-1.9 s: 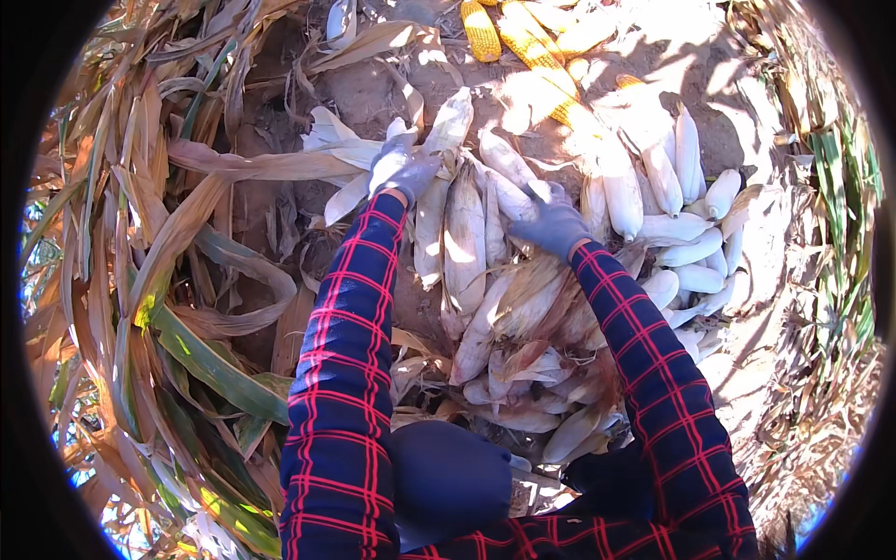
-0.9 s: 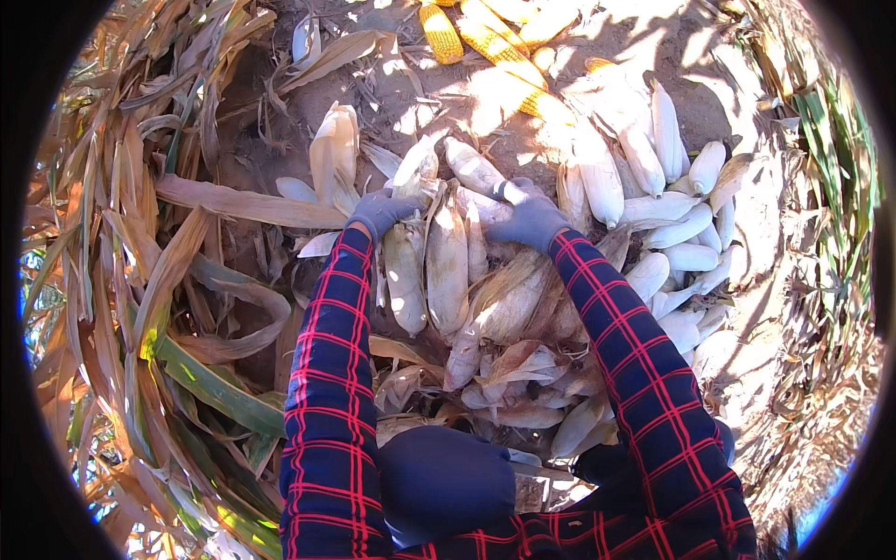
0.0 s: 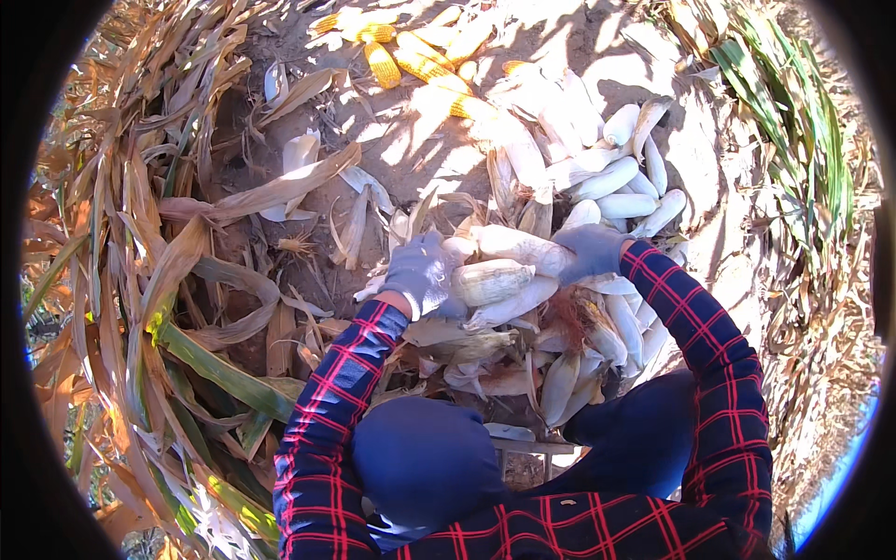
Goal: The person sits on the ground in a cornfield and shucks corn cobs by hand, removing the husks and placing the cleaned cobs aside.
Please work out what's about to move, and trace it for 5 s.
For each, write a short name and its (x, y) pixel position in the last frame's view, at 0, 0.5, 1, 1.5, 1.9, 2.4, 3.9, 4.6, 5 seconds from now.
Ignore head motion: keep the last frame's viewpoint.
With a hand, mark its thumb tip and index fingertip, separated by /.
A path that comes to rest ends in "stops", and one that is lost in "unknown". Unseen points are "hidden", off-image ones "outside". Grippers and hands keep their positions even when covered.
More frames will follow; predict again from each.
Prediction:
small corn ear: hidden (346, 254) (346, 254) (346, 254) (346, 254) (294, 269) (481, 123) (677, 263) (697, 429)
large white unhusked corn ear: (521, 151) (513, 149) (541, 215) (642, 275) (684, 253) (642, 248) (669, 257) (646, 268) (666, 299)
plump cream unhusked corn ear: (491, 281) (536, 344) (533, 337) (548, 328) stops
slim white unhusked corn ear: (511, 302) (533, 299) (530, 296) hidden hidden hidden hidden hidden hidden
left hand: (456, 304)/(459, 255) (516, 348)/(534, 316) (520, 346)/(533, 315) (344, 273)/(361, 271) (334, 282)/(305, 270) (328, 267)/(329, 258) (423, 151)/(407, 136) (503, 237)/(495, 231) (604, 358)/(626, 348)
right hand: (559, 283)/(559, 251) (508, 174)/(512, 153) (562, 236)/(553, 221) (679, 311)/(674, 290) (716, 297)/(711, 276) (692, 302)/(687, 279) (700, 314)/(699, 294) (644, 322)/(648, 289) (618, 398)/(640, 328)

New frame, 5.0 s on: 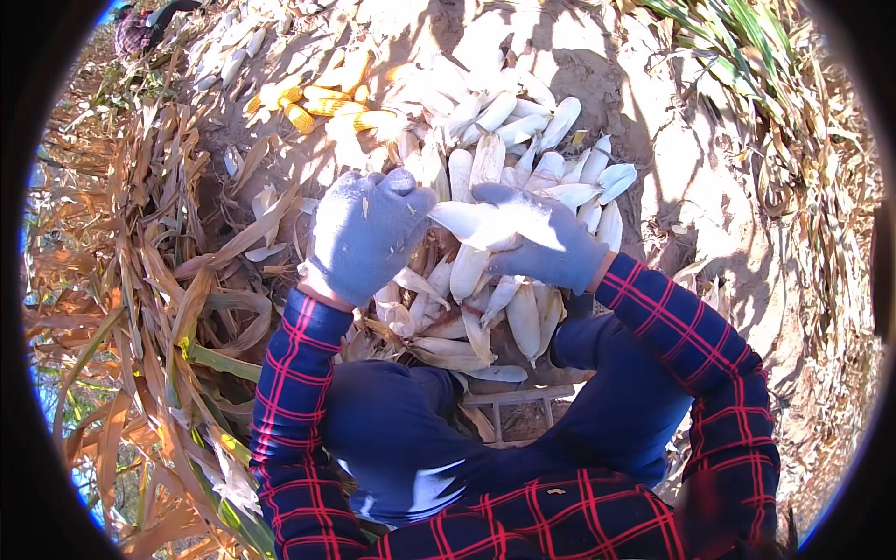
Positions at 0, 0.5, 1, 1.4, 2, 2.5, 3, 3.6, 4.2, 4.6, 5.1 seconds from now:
small corn ear: (473, 224) (454, 225) (472, 290) (464, 287) (486, 261) (477, 224) (404, 204) (437, 220) (433, 196) (461, 170) (514, 152)
left hand: (411, 218)/(418, 201) (421, 185)/(427, 199) (442, 197)/(440, 202) (467, 206)/(459, 218) (477, 186)/(472, 198) (432, 177)/(441, 185) (316, 174)/(327, 170) (390, 167)/(403, 171) (368, 165)/(384, 165) (387, 157)/(423, 157) (333, 177)/(348, 172)
right hand: (495, 268)/(482, 199) (465, 245)/(463, 227) (461, 218)/(450, 199) (475, 221)/(468, 206) (480, 200)/(479, 191) (505, 167)/(515, 163) (559, 149)/(570, 122) (460, 252)/(452, 203) (447, 218)/(457, 153) (447, 184)/(454, 153) (542, 121)/(540, 114)

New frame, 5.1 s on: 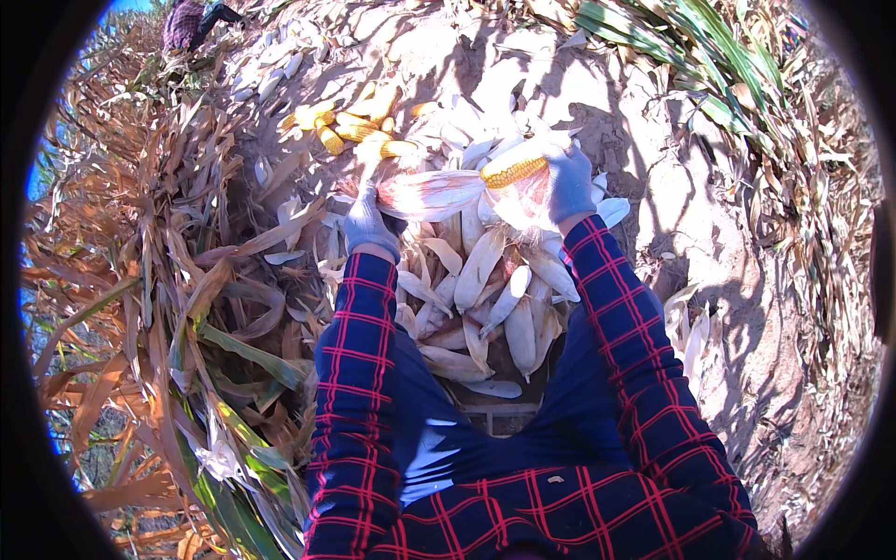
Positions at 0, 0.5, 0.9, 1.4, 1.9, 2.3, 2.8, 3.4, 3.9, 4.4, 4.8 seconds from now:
small corn ear: (515, 169) (487, 173) (447, 184) (452, 182) (437, 198) (406, 207) (325, 175) (261, 205) stops
long corn ear: (508, 297) (508, 297) (508, 297) (508, 297) (508, 297) (508, 297) (508, 297) (494, 309) (479, 283) (443, 241) (440, 232)
pale corn husk with reddish silk: hidden hidden hidden (478, 251) (476, 260) (541, 230) (703, 335) hidden hidden hidden hidden
left hand: (366, 184)/(379, 182) (464, 203)/(452, 173) (475, 201)/(465, 179) (455, 177)/(455, 167) (427, 165)/(438, 170) (391, 175)/(400, 182) (300, 173)/(322, 172) (387, 199)/(388, 196) (407, 201)/(406, 207) (441, 212)/(443, 218) (427, 205)/(430, 215)
right hand: (540, 148)/(539, 144) (469, 184)/(494, 178) (468, 203)/(476, 172) (465, 218)/(479, 197) (460, 229)/(469, 217) (535, 205)/(535, 195) (710, 328)/(721, 314) (518, 300)/(509, 285) (490, 294)/(492, 277) (462, 269)/(472, 240) (453, 251)/(463, 217)

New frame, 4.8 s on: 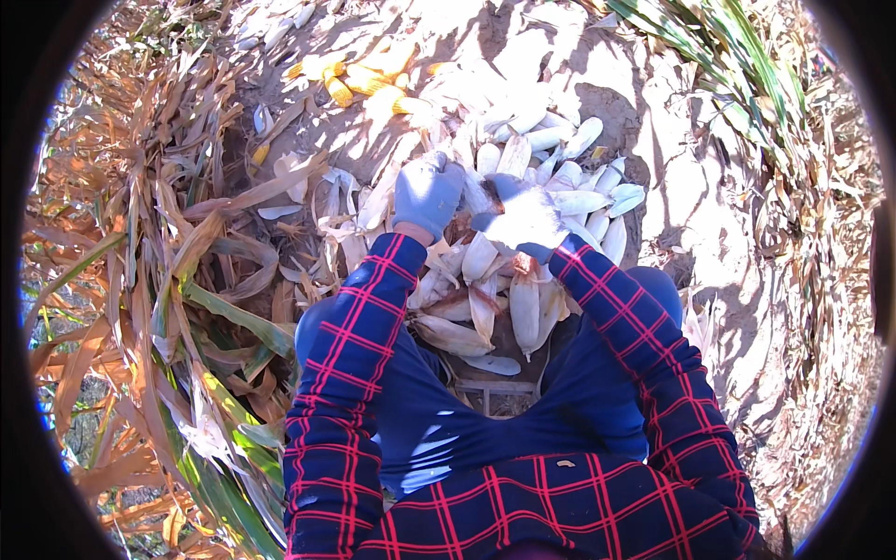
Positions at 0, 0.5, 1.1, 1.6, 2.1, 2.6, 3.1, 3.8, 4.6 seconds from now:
long corn ear: (477, 196) (490, 182) (485, 200) (495, 184) (453, 159) (477, 165) (485, 173) (458, 160) (437, 171)
left hand: (455, 165)/(454, 176) (455, 161)/(470, 160) (477, 159)/(482, 168) (482, 154)/(485, 152) (371, 123)/(387, 130) (447, 139)/(458, 147) (465, 144)/(477, 159) (427, 132)/(436, 140) (409, 130)/(416, 129)
right hand: (477, 218)/(489, 183) (496, 164)/(499, 163) (490, 169)/(493, 165) (510, 150)/(507, 148) (527, 177)/(537, 168) (477, 172)/(482, 153) (488, 161)/(488, 153) (511, 158)/(506, 156) (509, 165)/(505, 140)

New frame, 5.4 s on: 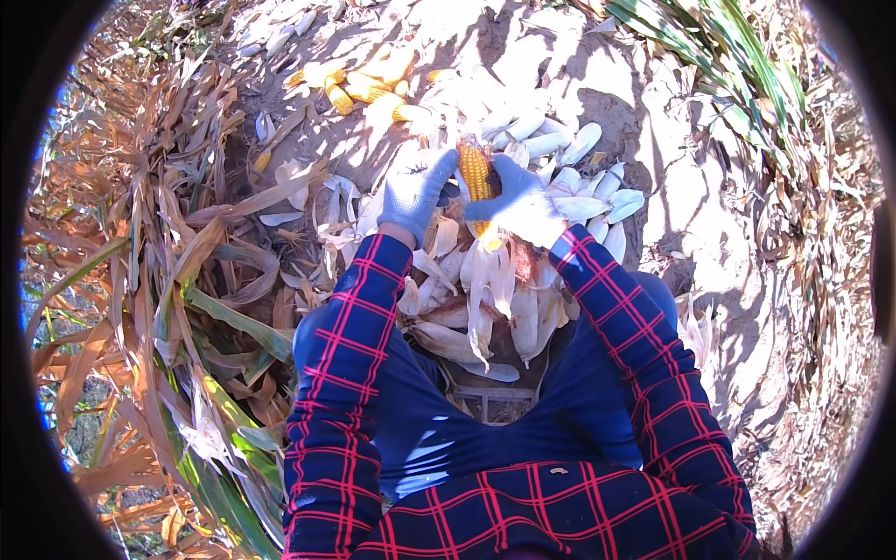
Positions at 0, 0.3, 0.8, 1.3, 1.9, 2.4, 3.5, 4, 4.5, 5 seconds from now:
long corn ear: (476, 185) (479, 198) (518, 158) (520, 151) (450, 190) (460, 235) (503, 199) (460, 198) (482, 167) (519, 184)
long white corn husk: hidden hidden hidden hidden hidden hidden (523, 133) (612, 193) (702, 181) hidden
left hand: (455, 157)/(454, 163) (457, 165)/(457, 173) (383, 156)/(386, 165) (479, 169)/(492, 199) (421, 156)/(440, 158) (487, 199)/(483, 191) (517, 215)/(506, 188) (483, 183)/(478, 183) (493, 190)/(468, 158) (531, 211)/(514, 176)
right hand: (466, 210)/(485, 175) (460, 197)/(476, 170) (547, 137)/(548, 127) (523, 152)/(540, 137) (476, 195)/(478, 191) (596, 120)/(596, 121) (536, 142)/(527, 151) (642, 152)/(650, 162) (696, 181)/(704, 178) (557, 158)/(543, 161)

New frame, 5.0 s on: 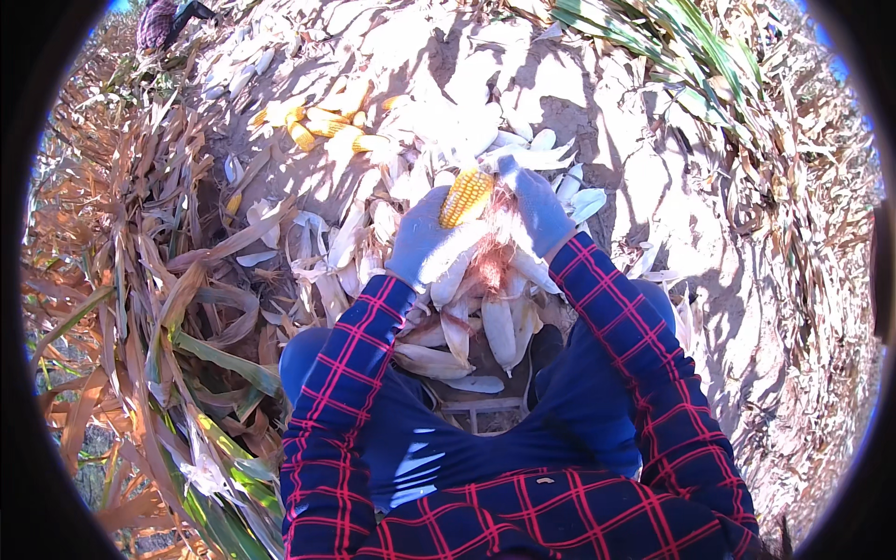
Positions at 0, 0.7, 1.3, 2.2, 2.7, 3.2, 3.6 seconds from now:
long corn ear: (465, 199) (475, 229) (483, 220) (411, 209) (384, 215) (278, 159) (271, 197)
thin corn husk leaves with silk: hidden hidden (521, 165) (491, 211) (526, 208) (710, 335) hidden
left hand: (482, 223)/(464, 192) (491, 227)/(494, 218) (479, 236)/(470, 210) (420, 177)/(427, 188) (397, 187)/(405, 197) (303, 155)/(319, 160) (332, 161)/(345, 159)
right hand: (502, 168)/(491, 174) (512, 142)/(506, 148) (488, 183)/(491, 177) (486, 216)/(478, 213) (539, 204)/(542, 201) (710, 365)/(726, 344) (687, 317)/(694, 309)

